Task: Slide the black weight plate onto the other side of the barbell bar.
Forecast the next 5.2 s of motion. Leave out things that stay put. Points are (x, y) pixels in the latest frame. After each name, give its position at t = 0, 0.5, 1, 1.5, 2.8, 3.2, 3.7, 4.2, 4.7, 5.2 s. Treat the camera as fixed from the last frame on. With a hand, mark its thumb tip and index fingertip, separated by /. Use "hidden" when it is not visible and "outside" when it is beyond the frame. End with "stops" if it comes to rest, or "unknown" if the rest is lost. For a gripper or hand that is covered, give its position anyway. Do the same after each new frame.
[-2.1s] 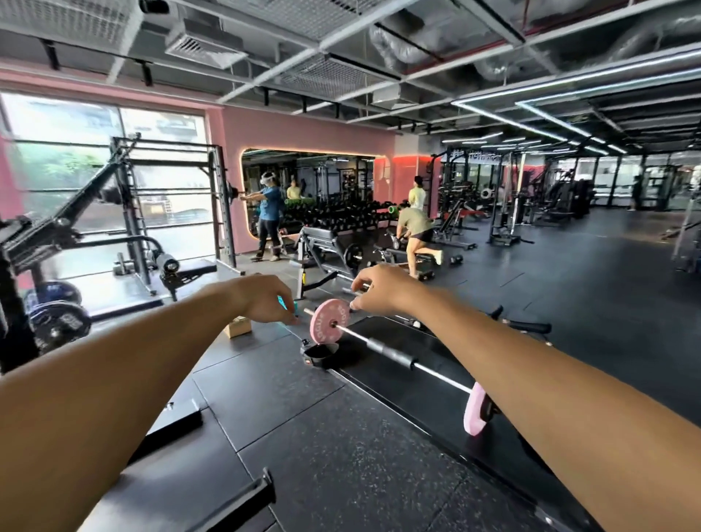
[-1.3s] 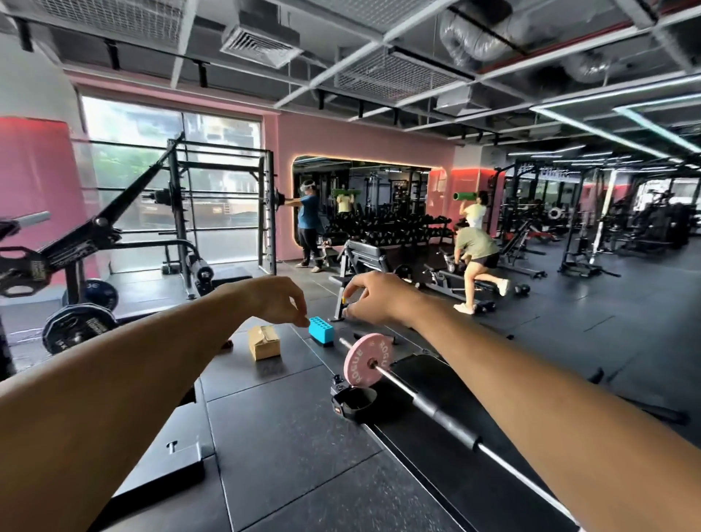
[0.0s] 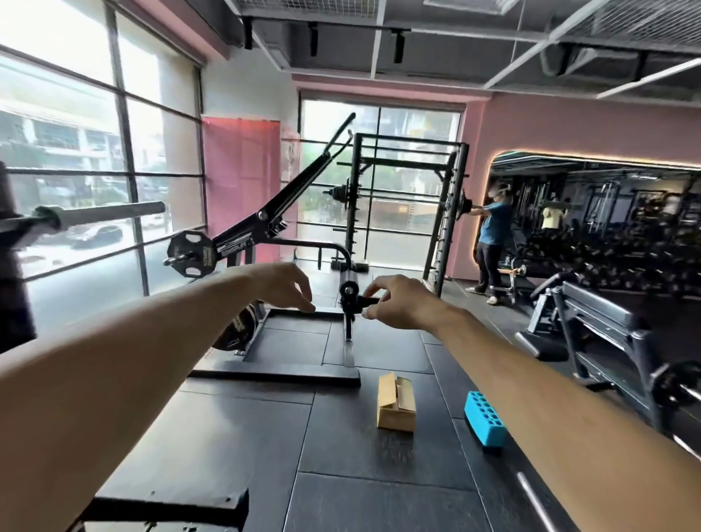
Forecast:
left hand: (315, 305)/(311, 302) (334, 264)/(329, 263) (301, 247)/(297, 246) (266, 222)/(261, 221) (162, 191)/(156, 191) (106, 186)/(95, 186) (33, 191)/(32, 192) outside outside outside
right hand: (363, 309)/(362, 295) (366, 261)/(362, 253) (329, 244)/(325, 240) (289, 216)/(285, 213) (171, 193)/(168, 190) (117, 191)/(111, 188) (56, 195)/(46, 192) outside outside outside

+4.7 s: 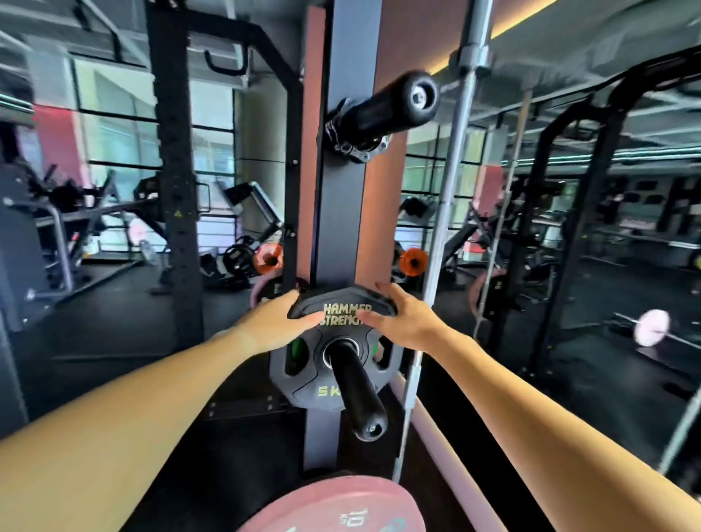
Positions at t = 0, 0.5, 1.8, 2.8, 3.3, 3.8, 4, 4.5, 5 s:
black 5 kg weight plate: (337, 349) (343, 353) (359, 525) hidden hidden hidden hidden hidden hidden
left hand: (325, 315)/(306, 306) (321, 320)/(305, 332) (288, 445)/(277, 470) unknown
right hand: (356, 314)/(375, 289) (363, 307)/(380, 316) (428, 426)/(457, 477) unknown

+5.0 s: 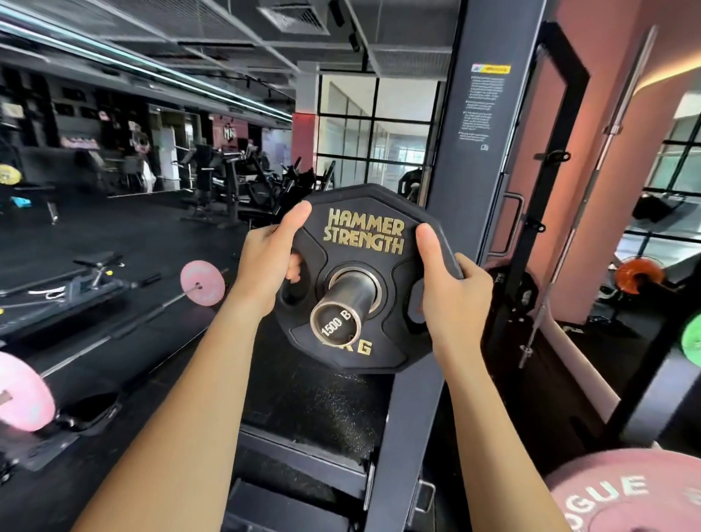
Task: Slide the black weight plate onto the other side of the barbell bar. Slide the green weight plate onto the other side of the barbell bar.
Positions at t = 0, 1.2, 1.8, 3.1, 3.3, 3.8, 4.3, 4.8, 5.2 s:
black 5 kg weight plate: (356, 285) (384, 237) (389, 231) stops
small green weight plate: (693, 340) (693, 340) (693, 340) (693, 340) (693, 340) (693, 340) outside outside outside
left hand: (307, 203)/(302, 238) (351, 195)/(342, 219) (358, 194)/(348, 219) (560, 276)/(545, 270) (627, 299)/(607, 293) outside outside outside/(697, 319) outside
right hand: (422, 225)/(446, 290) (416, 192)/(431, 231) (418, 189)/(432, 223) (591, 288)/(593, 278) (669, 316)/(667, 303) outside outside outside outside

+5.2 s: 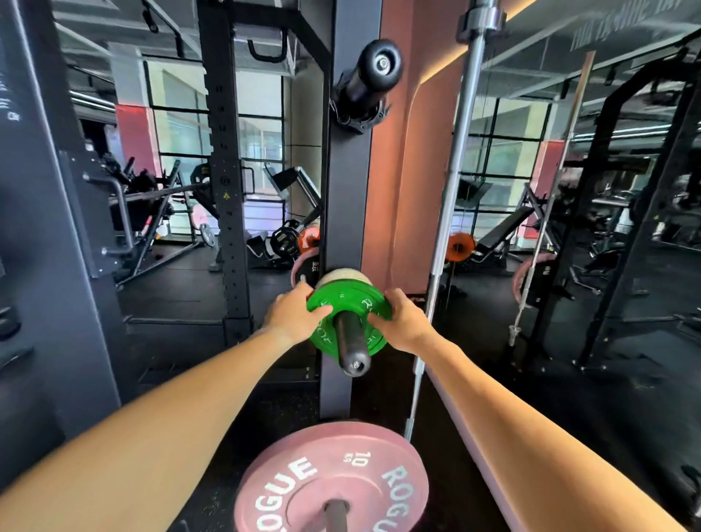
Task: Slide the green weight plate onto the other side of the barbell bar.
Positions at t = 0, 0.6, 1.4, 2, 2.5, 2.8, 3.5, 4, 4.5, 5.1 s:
small green weight plate: (348, 319) (340, 350) outside outside outside outside outside outside outside outside
left hand: (330, 307)/(314, 304) (318, 332)/(310, 331) outside unknown
right hand: (368, 316)/(383, 305) (368, 344)/(383, 332) outside outside outside outside outside outside outside outside

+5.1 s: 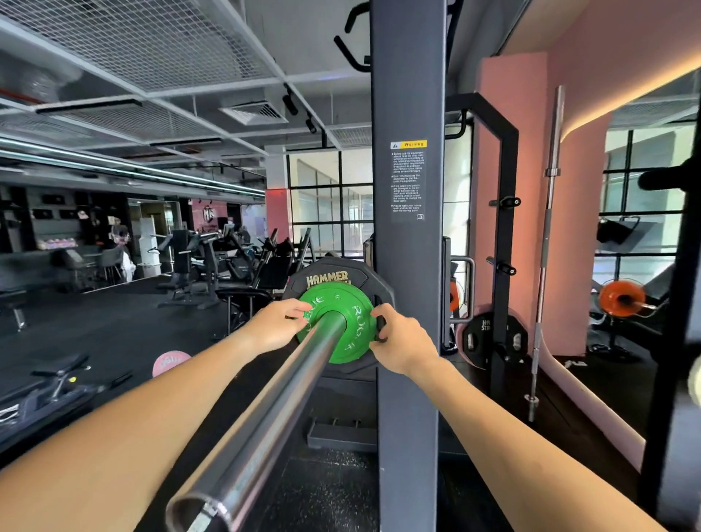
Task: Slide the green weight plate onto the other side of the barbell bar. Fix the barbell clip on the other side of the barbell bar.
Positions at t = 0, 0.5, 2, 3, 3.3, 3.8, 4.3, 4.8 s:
black barbell clip: outside outside outside outside outside outside (521, 278) (315, 375)
left hand: (302, 319)/(310, 309) (383, 323)/(382, 318) outside outside outside outside (524, 297)/(537, 230) (310, 373)/(315, 340)
right hand: (376, 343)/(372, 317) (443, 380)/(438, 362) outside outside outside outside (635, 224)/(589, 247) (331, 326)/(329, 351)

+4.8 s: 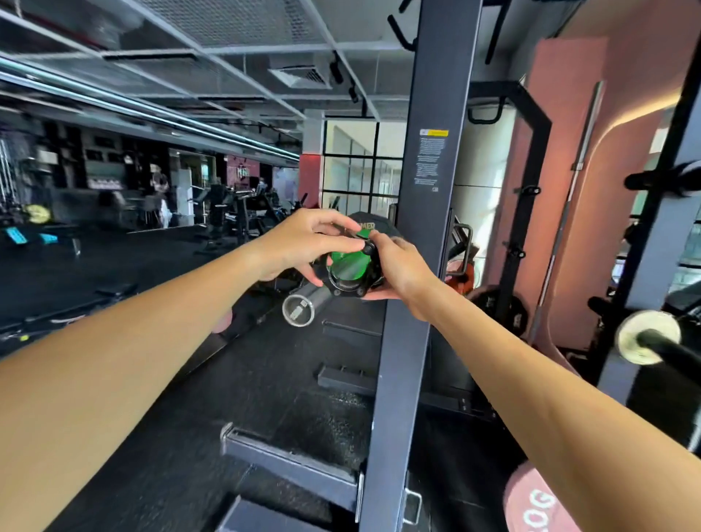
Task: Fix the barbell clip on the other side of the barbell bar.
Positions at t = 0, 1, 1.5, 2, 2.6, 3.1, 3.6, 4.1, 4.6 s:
black barbell clip: (353, 267) (296, 318) (315, 302) (338, 281) (351, 259) (356, 257) stops
left hand: (358, 244)/(360, 234) (302, 287)/(309, 278) (315, 274)/(318, 276) (339, 255)/(340, 257) (343, 246)/(345, 252) (353, 245)/(347, 257) stops
right hand: (367, 232)/(363, 250) (309, 278)/(328, 301) (340, 271)/(348, 296) (349, 264)/(357, 266) (365, 248)/(356, 239) (357, 240)/(359, 238) (363, 231)/(375, 239) (366, 237)/(363, 254) (369, 244)/(367, 257)

